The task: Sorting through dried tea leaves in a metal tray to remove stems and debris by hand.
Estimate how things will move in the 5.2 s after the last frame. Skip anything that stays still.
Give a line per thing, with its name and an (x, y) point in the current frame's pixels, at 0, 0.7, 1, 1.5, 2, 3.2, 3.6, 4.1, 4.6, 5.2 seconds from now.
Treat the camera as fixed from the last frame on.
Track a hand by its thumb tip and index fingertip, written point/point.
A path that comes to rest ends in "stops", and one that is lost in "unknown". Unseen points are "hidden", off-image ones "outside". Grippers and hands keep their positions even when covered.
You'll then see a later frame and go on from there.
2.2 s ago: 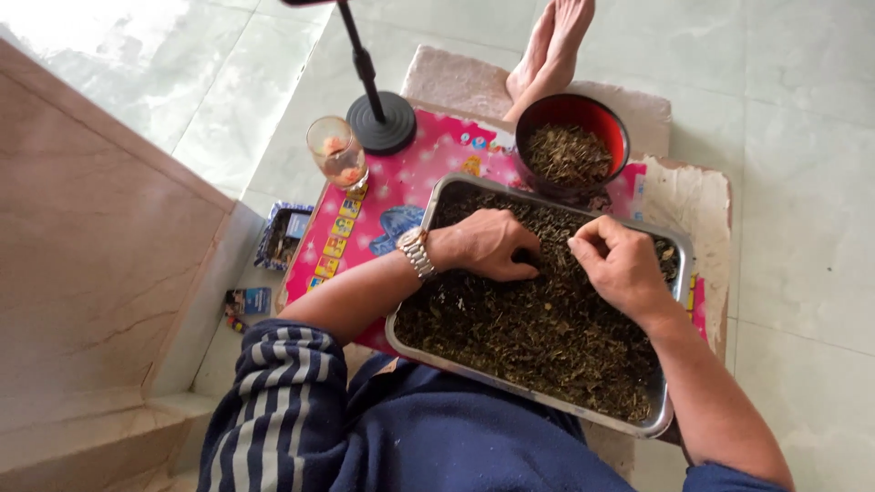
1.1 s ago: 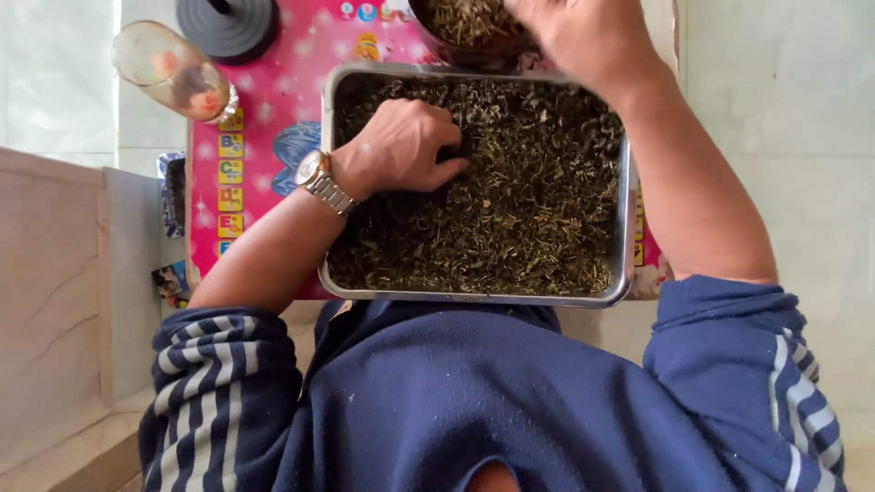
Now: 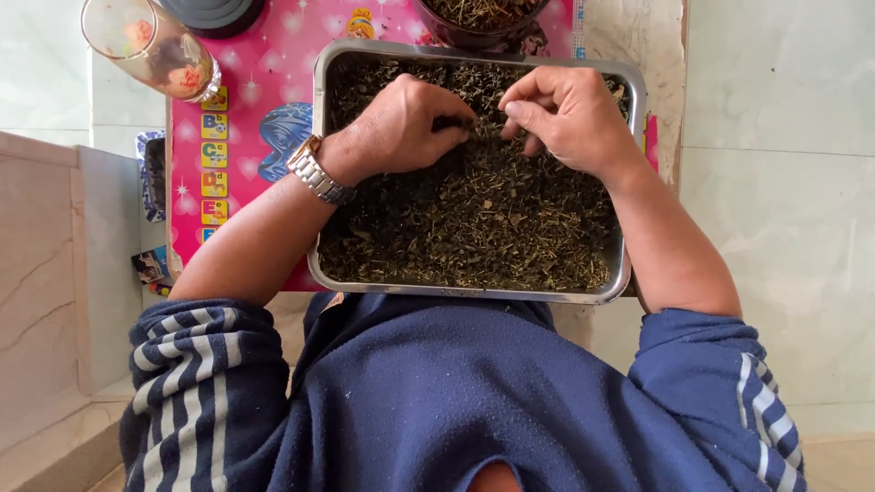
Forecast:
dried tea leaves: (474, 189) (474, 189) (474, 189) (474, 189) (474, 189) (477, 173) (475, 175) (489, 148) (478, 183) (478, 183)
left hand: (465, 134)/(476, 125) (452, 138)/(472, 132) (453, 124)/(461, 121) (464, 100)/(457, 101) outside (443, 119)/(457, 98) (414, 188)/(419, 152) (447, 152)/(476, 114) (393, 159)/(424, 140) (391, 119)/(399, 123)
right hand: (504, 111)/(500, 113) (498, 111)/(484, 103) (506, 93)/(495, 81) (494, 118)/(496, 115) outside (535, 115)/(524, 90) (529, 180)/(514, 139) (501, 162)/(489, 102) (554, 144)/(536, 112) (486, 161)/(490, 159)

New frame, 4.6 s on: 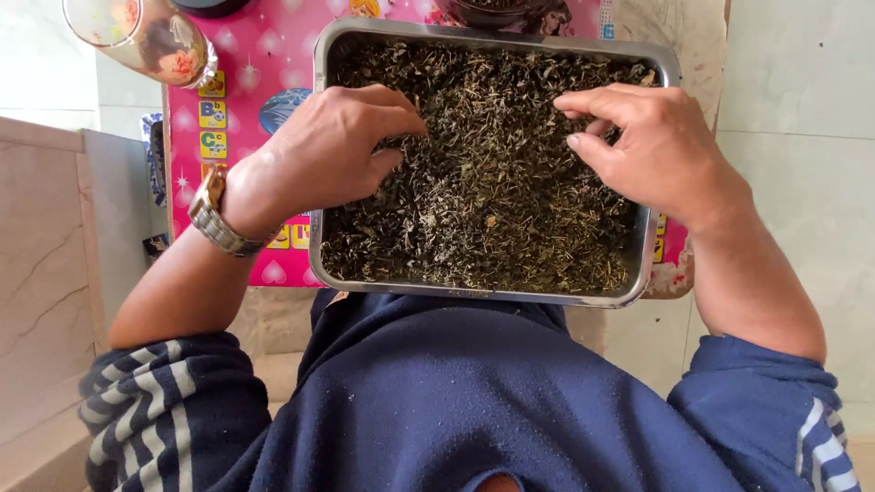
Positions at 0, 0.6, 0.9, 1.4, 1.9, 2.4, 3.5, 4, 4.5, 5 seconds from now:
left hand: (395, 154)/(430, 133) (393, 110)/(403, 113) (387, 116)/(384, 121) (369, 130)/(386, 140) (385, 98)/(385, 110) (424, 115)/(438, 105) (518, 130)/(526, 112) (516, 121)/(515, 124) (525, 94)/(515, 96) outside
right hand: (573, 137)/(554, 102) (497, 155)/(501, 152) (519, 134)/(520, 114) (520, 135)/(517, 119) (520, 140)/(514, 122) (521, 136)/(513, 125) (527, 124)/(537, 128) (531, 120)/(544, 134) (538, 113)/(549, 129) (529, 125)/(540, 141)

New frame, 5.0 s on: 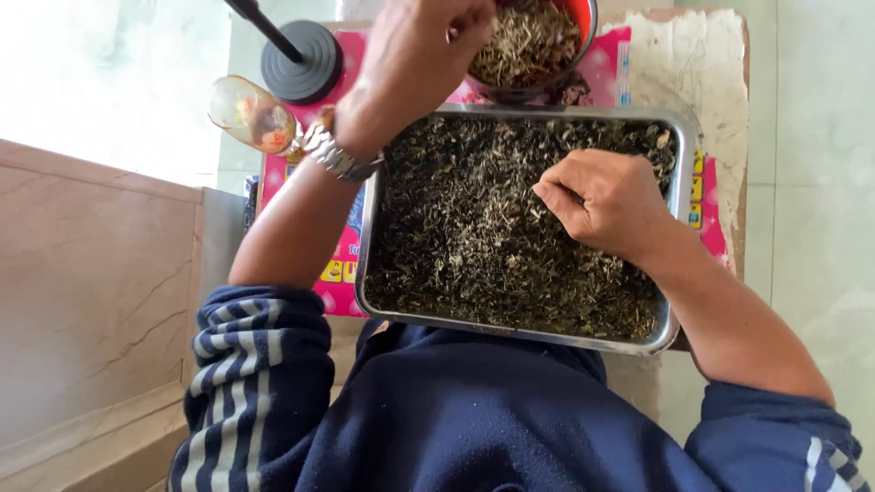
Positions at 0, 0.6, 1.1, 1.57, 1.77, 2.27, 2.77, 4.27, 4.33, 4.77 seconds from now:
left hand: (477, 21)/(468, 40) (397, 194)/(398, 197) (473, 145)/(473, 154) (478, 127)/(483, 138) (482, 125)/(475, 136) (470, 133)/(476, 145) (507, 69)/(503, 77) (462, 157)/(477, 167) (464, 162)/(480, 173) (453, 167)/(461, 172)
right hand: (539, 179)/(550, 192) (530, 177)/(540, 186) (529, 185)/(537, 185) (529, 187)/(534, 186) (528, 189)/(534, 186) (531, 186)/(535, 187) (535, 186)/(540, 194) (531, 201)/(540, 193) stops

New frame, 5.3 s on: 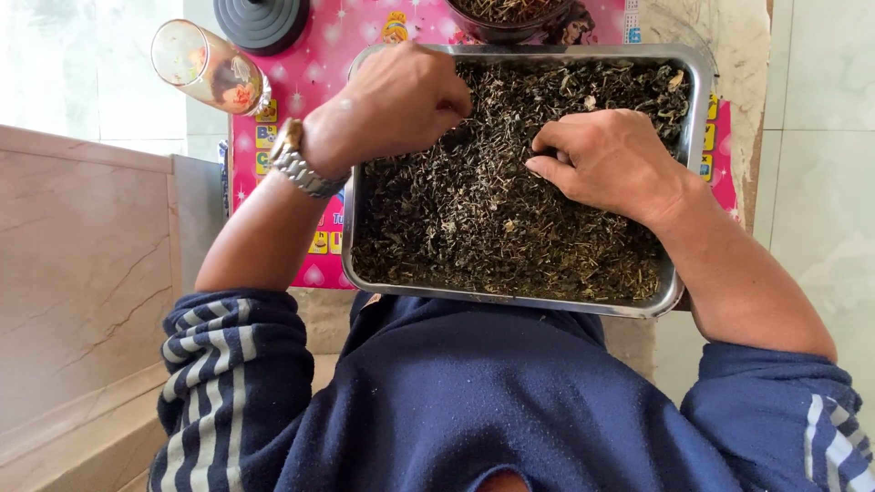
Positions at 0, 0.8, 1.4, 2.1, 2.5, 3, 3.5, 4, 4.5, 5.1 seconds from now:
left hand: (446, 107)/(452, 125) (465, 94)/(456, 100) (446, 160)/(456, 167) (441, 141)/(445, 154) (510, 147)/(504, 149) (482, 124)/(481, 136) (446, 145)/(448, 150) (437, 144)/(440, 136) (460, 119)/(448, 128) (456, 116)/(448, 123)
right hand: (529, 158)/(538, 148) (531, 161)/(541, 148) (530, 143)/(521, 141) (544, 134)/(547, 140) (550, 129)/(549, 130) (548, 121)/(549, 114) (513, 150)/(515, 152) (506, 155)/(517, 152) (530, 56)/(531, 66) (505, 80)/(490, 55)

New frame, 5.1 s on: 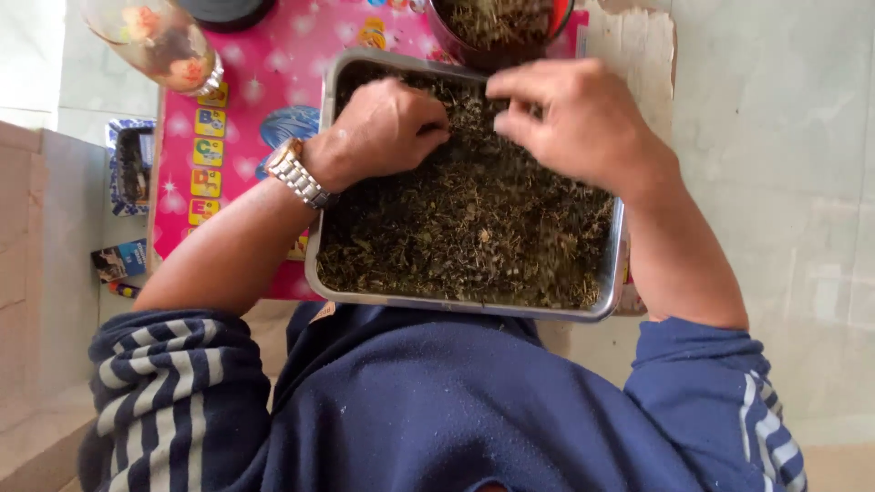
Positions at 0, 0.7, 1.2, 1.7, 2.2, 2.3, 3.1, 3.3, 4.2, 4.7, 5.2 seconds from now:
left hand: (441, 127)/(432, 132) (435, 127)/(433, 131) (437, 127)/(425, 129) (440, 126)/(437, 129) (468, 148)/(474, 145) (482, 165)/(476, 156) (458, 154)/(433, 148) (479, 181)/(469, 139) (440, 181)/(456, 146) (469, 183)/(472, 158) (484, 162)/(484, 151)
right hand: (508, 100)/(497, 75) (479, 166)/(474, 145) (470, 176)/(473, 167) (537, 114)/(523, 124) (525, 116)/(498, 115) (523, 115)/(507, 106) (533, 174)/(531, 155) (499, 186)/(505, 139) (529, 182)/(513, 137) (495, 185)/(482, 143) (511, 176)/(503, 166)

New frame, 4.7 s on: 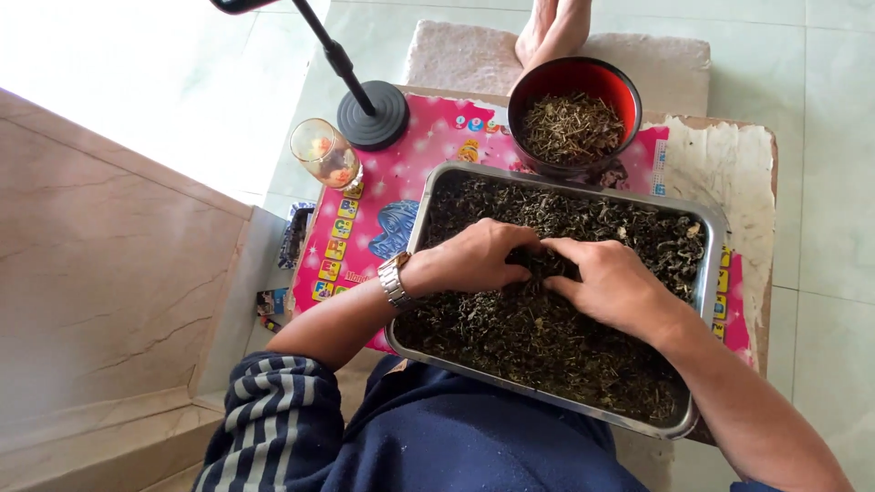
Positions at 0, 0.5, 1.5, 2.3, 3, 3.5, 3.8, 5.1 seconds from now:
left hand: (527, 275)/(533, 254) (531, 259)/(536, 249) (522, 262)/(531, 254) (519, 266)/(535, 249) (499, 307)/(529, 272) (491, 228)/(491, 234) (496, 205)/(505, 206) (543, 122)/(533, 132)
right hand: (551, 280)/(544, 243) (558, 273)/(556, 264) (562, 268)/(553, 260) (567, 256)/(557, 237) (549, 318)/(550, 272) (550, 240)/(555, 232) (552, 247)/(561, 243) (594, 143)/(600, 141)

